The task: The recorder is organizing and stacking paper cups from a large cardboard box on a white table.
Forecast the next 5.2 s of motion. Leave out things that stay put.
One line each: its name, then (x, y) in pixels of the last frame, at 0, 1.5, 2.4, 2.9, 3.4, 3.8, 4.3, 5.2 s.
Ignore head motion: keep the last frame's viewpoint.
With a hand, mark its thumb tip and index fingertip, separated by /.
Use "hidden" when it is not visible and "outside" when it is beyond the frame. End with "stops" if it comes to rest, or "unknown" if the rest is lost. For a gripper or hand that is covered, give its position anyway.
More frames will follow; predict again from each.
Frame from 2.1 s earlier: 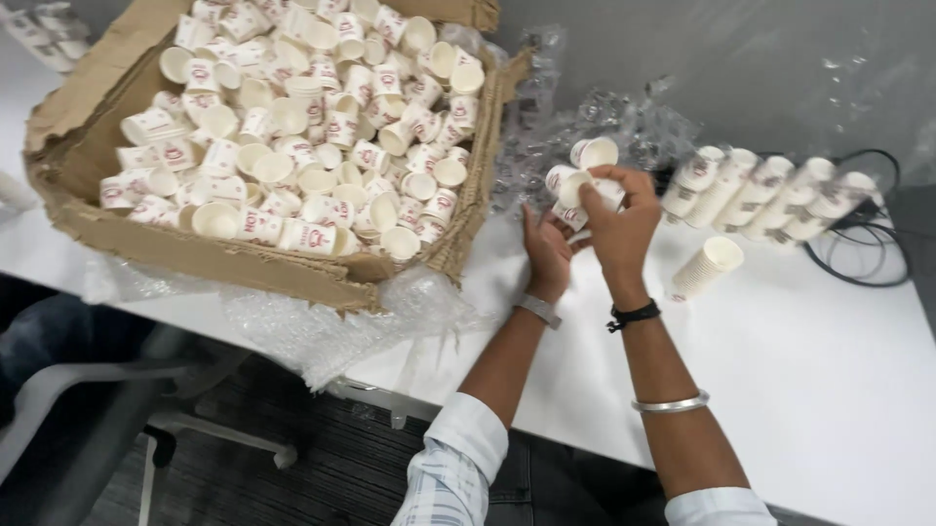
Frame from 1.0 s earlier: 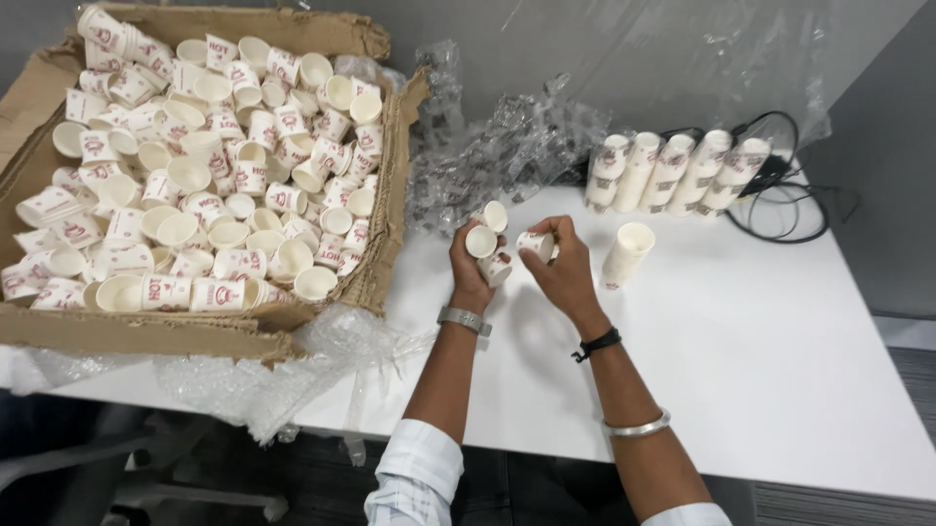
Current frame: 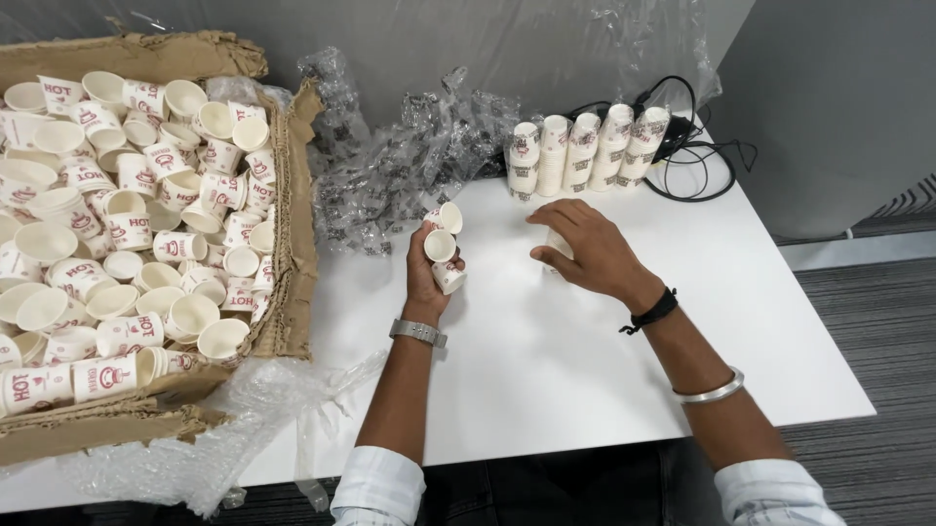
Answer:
handful of white paper cups: (443, 247) (492, 273) (478, 284) (465, 281) (465, 284) (507, 227) hidden hidden
stack of nested paper cups: (557, 248) (557, 248) (557, 248) (557, 248) (557, 248) (557, 248) (557, 248) (538, 257)
left hand: (425, 223)/(445, 226) (472, 229)/(500, 223) (438, 230)/(474, 236) (417, 251)/(451, 239) (420, 248)/(454, 242) (422, 232)/(464, 237) (466, 235)/(495, 242) (502, 257)/(503, 246)
right hand: (532, 252)/(533, 223) (506, 273)/(499, 262) (545, 245)/(554, 203) (472, 307)/(471, 300) (492, 309)/(478, 297) (528, 250)/(519, 240) (578, 213)/(575, 189) (553, 238)/(512, 238)

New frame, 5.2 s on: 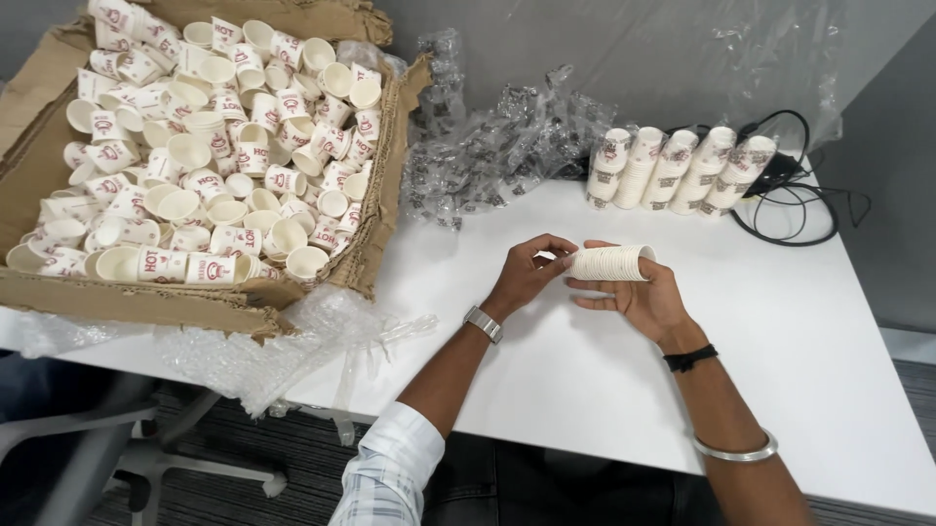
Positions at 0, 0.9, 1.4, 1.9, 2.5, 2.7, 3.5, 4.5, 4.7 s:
stack of nested paper cups: (608, 264) (652, 238) (590, 293) (611, 267) (580, 274) (574, 275) (575, 268) (573, 278) (583, 288)
clear printed plastic sleeve: hidden (561, 243) (551, 231) (550, 234) (530, 238) (540, 235) (570, 266) (576, 273) (585, 283)
left hand: (570, 260)/(574, 250) (555, 255)/(552, 258) (529, 240)/(532, 243) (539, 252)/(541, 257) (553, 270)/(546, 273) (553, 272)/(547, 276) (571, 300)/(555, 265) (576, 304)/(568, 266) (589, 314)/(577, 274)
right hand: (628, 250)/(585, 243) (674, 240)/(636, 206) (628, 296)/(568, 261) (634, 274)/(592, 234) (583, 298)/(580, 244) (575, 292)/(575, 258) (591, 269)/(597, 265) (616, 258)/(619, 255) (644, 252)/(629, 253)

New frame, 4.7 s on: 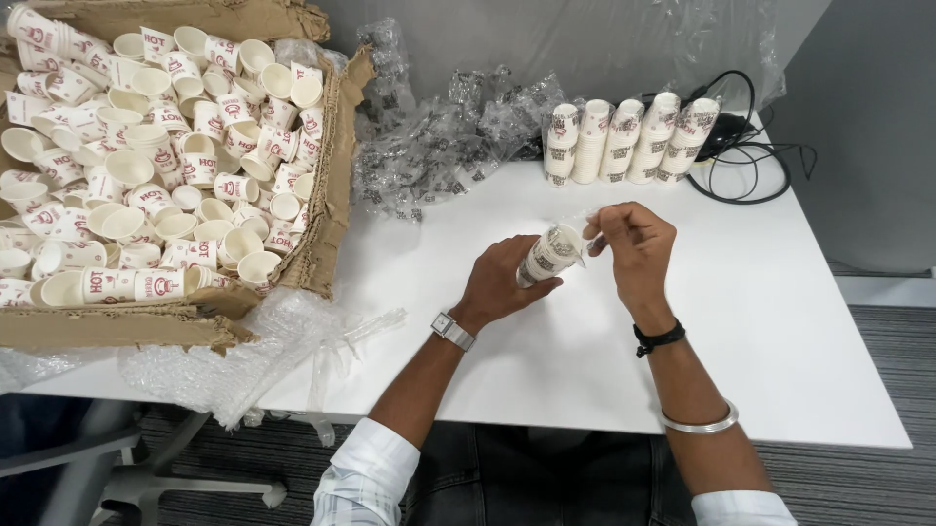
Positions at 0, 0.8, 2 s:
stack of nested paper cups: (548, 256) (532, 250) (506, 182)
clear printed plastic sleeve: (553, 251) (532, 250) (506, 182)
left hand: (560, 282)/(546, 244) (547, 270)/(531, 244) (524, 213)/(501, 202)
right hand: (604, 214)/(592, 217) (524, 266)/(537, 238) (519, 262)/(531, 224)

